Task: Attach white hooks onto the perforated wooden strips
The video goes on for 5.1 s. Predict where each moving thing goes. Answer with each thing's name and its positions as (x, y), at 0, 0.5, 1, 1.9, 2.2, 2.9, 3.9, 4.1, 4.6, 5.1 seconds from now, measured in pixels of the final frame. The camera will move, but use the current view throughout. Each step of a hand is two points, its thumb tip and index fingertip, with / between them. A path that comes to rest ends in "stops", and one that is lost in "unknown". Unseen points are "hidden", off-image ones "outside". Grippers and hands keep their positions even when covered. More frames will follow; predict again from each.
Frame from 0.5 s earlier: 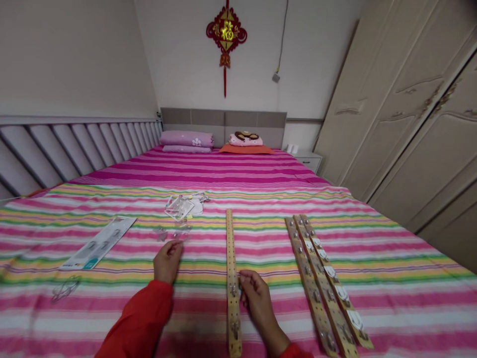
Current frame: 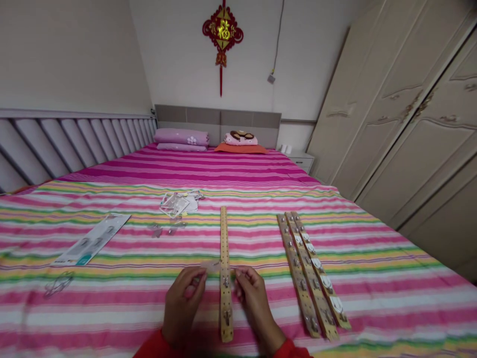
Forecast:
clear adhesive hook: (213, 266) (227, 269) (225, 260) (225, 255) (225, 254) (225, 254) (222, 254) (221, 251) (225, 249) (226, 252)
left hand: (205, 276)/(206, 272) (222, 288)/(227, 279) (222, 261)/(221, 258) (222, 256)/(222, 255) (222, 256)/(222, 255) (222, 256)/(222, 255) (214, 250)/(216, 245) (219, 250)/(221, 244) (220, 249)/(219, 250) (223, 251)/(222, 254)
right hand: (237, 269)/(235, 273) (235, 266)/(233, 276) (231, 253)/(231, 257) (228, 255)/(226, 250) (228, 255)/(226, 250) (228, 257)/(226, 249) (228, 255)/(225, 251) (227, 254)/(220, 250) (236, 244)/(235, 239) (230, 247)/(228, 245)

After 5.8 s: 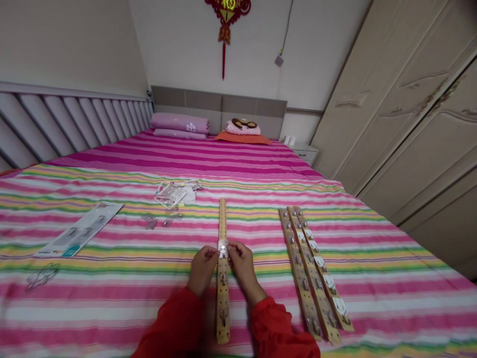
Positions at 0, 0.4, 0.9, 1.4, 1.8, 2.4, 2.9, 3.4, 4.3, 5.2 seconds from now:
clear adhesive hook: (149, 218) (149, 218) (149, 218) (149, 218) (149, 218) (160, 220) (226, 240) (233, 244) (223, 228) (222, 228)
left hand: (221, 251)/(219, 254) (220, 251)/(218, 254) (220, 252)/(218, 246) (219, 253)/(222, 244) (183, 232)/(180, 227) (171, 221)/(168, 228) (232, 243)/(226, 248) (234, 245)/(231, 250) (222, 226)/(220, 226) (221, 228)/(219, 228)
right hand: (227, 246)/(225, 244) (227, 247)/(225, 245) (227, 247)/(226, 243) (227, 248)/(223, 242) (230, 244)/(228, 240) (231, 244)/(228, 244) (236, 242)/(232, 246) (237, 241)/(234, 245) (226, 226)/(228, 228) (226, 227)/(226, 229)

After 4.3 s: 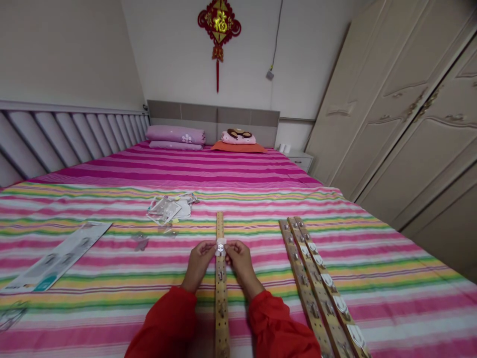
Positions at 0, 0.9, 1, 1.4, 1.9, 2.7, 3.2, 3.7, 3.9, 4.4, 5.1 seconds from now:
clear adhesive hook: (221, 247) (220, 247) (221, 249) (220, 250) (221, 251) (220, 255) (222, 273) stops
clear adhesive hook: (141, 245) (141, 245) (141, 245) (141, 245) (141, 245) (141, 245) (141, 245) (138, 245) (139, 246) (160, 261) (207, 277)
clear adhesive hook: (138, 238) (138, 238) (138, 238) (138, 238) (138, 238) (138, 238) (138, 238) (137, 241) (140, 243) (184, 272) hidden
left hand: (220, 245)/(217, 244) (219, 246)/(217, 245) (219, 246)/(217, 245) (218, 246)/(216, 244) (217, 248)/(220, 243) (217, 251)/(219, 247) (199, 264)/(199, 256) (142, 247)/(141, 247) (136, 250)/(134, 250) (155, 272)/(153, 269) (203, 275)/(198, 276)
right hand: (224, 244)/(226, 246) (224, 245)/(225, 246) (224, 245)/(225, 247) (224, 245)/(225, 245) (224, 246)/(223, 243) (224, 250)/(221, 247) (227, 267)/(227, 259) (231, 264)/(230, 260) (231, 264)/(230, 261) (233, 264)/(232, 260) (222, 271)/(220, 267)

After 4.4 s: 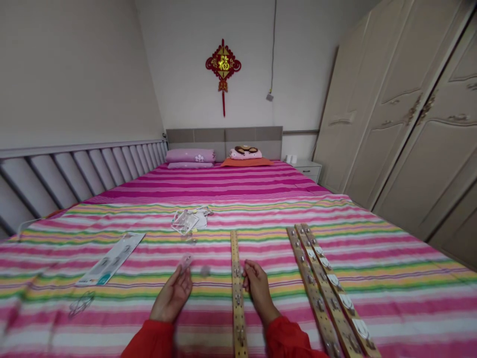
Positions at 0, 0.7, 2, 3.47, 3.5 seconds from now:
clear adhesive hook: (186, 263) (225, 272) (236, 250) stops
left hand: (183, 271)/(182, 267) (221, 268)/(217, 270) (236, 250)/(232, 248) stops
right hand: (246, 263)/(245, 262) (236, 265)/(234, 264) (241, 252)/(241, 250) stops

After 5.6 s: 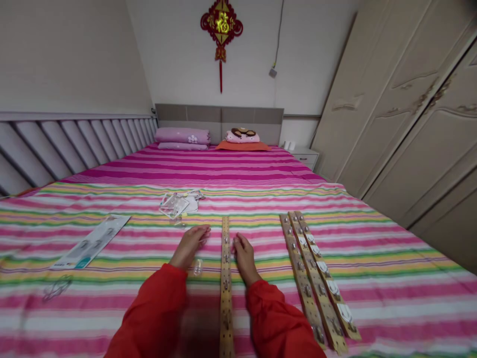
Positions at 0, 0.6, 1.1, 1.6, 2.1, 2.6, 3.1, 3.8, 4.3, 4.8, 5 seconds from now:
clear adhesive hook: (197, 267) (197, 267) (197, 267) (192, 268) (209, 258) (220, 246) (222, 251) (223, 255) (221, 236) (226, 220) (225, 225)
left hand: (209, 228)/(210, 228) (202, 269)/(196, 256) (181, 265)/(180, 259) (191, 267)/(190, 267) (207, 260)/(203, 259) (220, 249)/(216, 249) (216, 246)/(216, 240) (222, 256)/(226, 253) (219, 230)/(217, 229) (224, 218)/(220, 214) (224, 222)/(219, 219)
right hand: (236, 239)/(235, 232) (245, 256)/(243, 257) (239, 261)/(240, 259) (243, 264)/(242, 261) (221, 260)/(222, 260) (224, 252)/(227, 249) (231, 251)/(224, 229) (227, 255)/(218, 226) (226, 237)/(227, 238) (229, 218)/(231, 220) (228, 223)/(230, 224)

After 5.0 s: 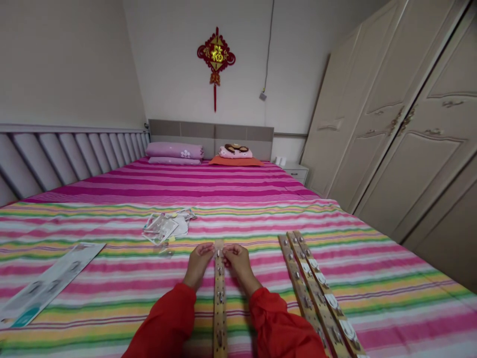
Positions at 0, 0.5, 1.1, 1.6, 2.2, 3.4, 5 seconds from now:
perforated wooden strip: (219, 301) (219, 301) (219, 301) (219, 301) (219, 301) (220, 321) (284, 302)
clear adhesive hook: hidden hidden hidden hidden hidden outside (307, 355)
clear adhesive hook: (219, 337) (219, 337) (219, 337) (219, 337) (219, 337) (221, 327) (296, 310)
clear adhesive hook: (219, 298) (219, 298) (219, 298) (219, 298) (219, 298) (220, 297) (291, 284)
clear adhesive hook: (219, 272) (219, 272) (219, 272) (219, 272) (219, 272) (220, 277) (288, 266)
clear adhesive hook: (219, 251) (220, 248) (220, 248) (219, 250) (220, 252) (220, 257) (283, 248)
left hand: (218, 249)/(213, 244) (219, 248)/(213, 245) (218, 247)/(213, 245) (217, 250)/(214, 246) (218, 251)/(217, 248) (199, 304)/(196, 294) (199, 307)/(196, 297)
right hand: (223, 249)/(225, 251) (223, 249)/(224, 251) (224, 249)/(224, 251) (224, 250)/(224, 251) (223, 251)/(225, 255) outside outside

